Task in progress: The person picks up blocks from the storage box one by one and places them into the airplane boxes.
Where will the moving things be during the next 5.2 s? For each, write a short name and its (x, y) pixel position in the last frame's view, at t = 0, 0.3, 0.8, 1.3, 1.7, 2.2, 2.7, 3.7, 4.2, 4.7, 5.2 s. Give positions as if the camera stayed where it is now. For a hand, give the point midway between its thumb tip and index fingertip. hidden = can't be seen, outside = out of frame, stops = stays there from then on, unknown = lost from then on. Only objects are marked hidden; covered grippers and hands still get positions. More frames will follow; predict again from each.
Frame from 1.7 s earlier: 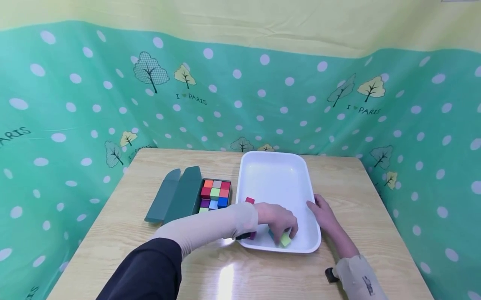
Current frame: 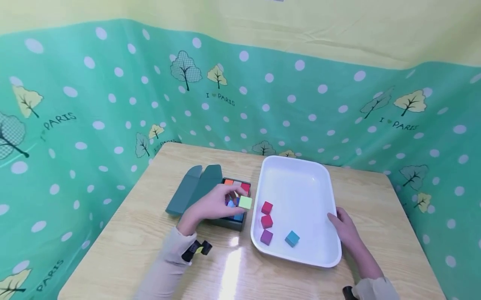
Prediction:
light green block: (245, 203) (232, 198) stops
teal block: (292, 239) (292, 239) (292, 239) (292, 239) (292, 239) (292, 239) (292, 239) (293, 240) (296, 237) (305, 224) (285, 203)
left hand: (243, 207) (229, 201) (228, 202) (229, 202) (229, 203) (230, 203) (232, 200) (294, 238) (291, 238) (302, 227) (281, 207)

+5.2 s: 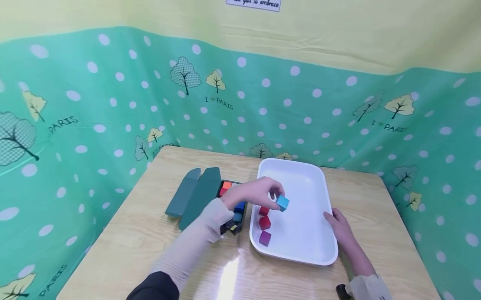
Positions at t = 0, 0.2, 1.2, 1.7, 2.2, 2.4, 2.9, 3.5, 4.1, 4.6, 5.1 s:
teal block: (283, 203) (259, 197) (217, 198) (220, 200) stops
red block: (264, 211) (264, 211) (264, 211) (264, 211) (264, 211) (264, 211) (264, 211) (264, 211) hidden hidden (285, 198)
left hand: (279, 207) (256, 200) (213, 199) (216, 202) (218, 204) (218, 205) (224, 201) (272, 203) unknown

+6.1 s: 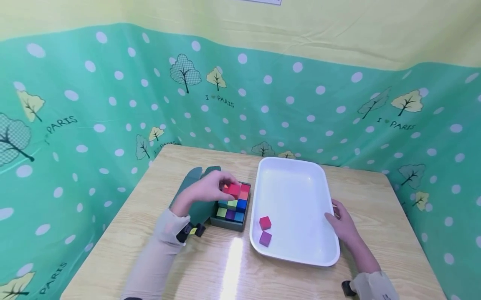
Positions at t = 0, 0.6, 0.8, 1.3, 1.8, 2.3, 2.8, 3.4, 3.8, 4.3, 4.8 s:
red block: (234, 190) (238, 208) (239, 210) stops
red block: (265, 223) (265, 223) (265, 223) (265, 223) (265, 223) (265, 223) (265, 223) (274, 216) (280, 212) (287, 207) (293, 202)
left hand: (234, 194) (238, 212) (239, 214) (240, 216) (238, 215) (240, 211) (283, 203) (270, 225) (271, 220) (283, 213) (291, 209)

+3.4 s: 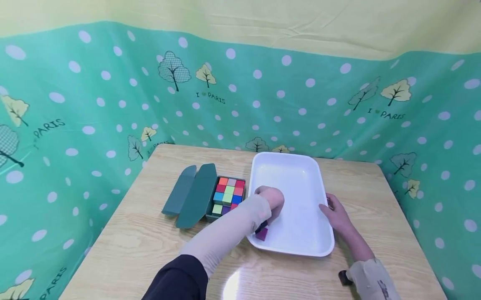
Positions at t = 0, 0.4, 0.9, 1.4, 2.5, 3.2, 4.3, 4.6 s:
red block: (269, 211) (274, 206) (281, 201) (286, 195) (234, 193) (225, 201) (226, 206) (227, 207)
left hand: (266, 219) (267, 214) (278, 207) (285, 202) (233, 198) (224, 205) (225, 210) (225, 211)

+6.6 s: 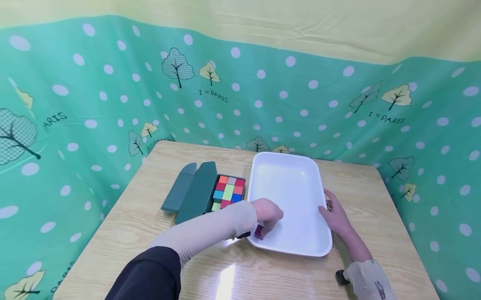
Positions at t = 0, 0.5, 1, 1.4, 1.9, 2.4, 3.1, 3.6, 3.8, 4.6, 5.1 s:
purple block: (259, 232) (261, 226) (274, 219) (284, 212) (286, 204) (265, 192) (216, 193) (214, 201) stops
left hand: (262, 232) (266, 229) (270, 221) (281, 216) (285, 208) (265, 197) (214, 194) (212, 203) (213, 204) (214, 205) (227, 221)

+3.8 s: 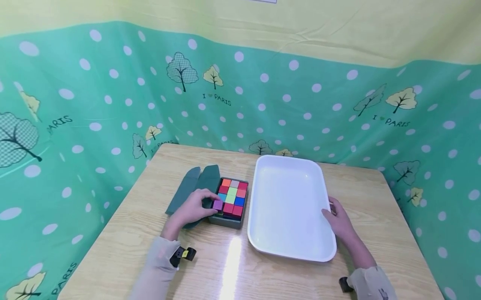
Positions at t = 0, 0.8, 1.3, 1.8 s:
left hand: (215, 207) (217, 208) (230, 225) (228, 223)

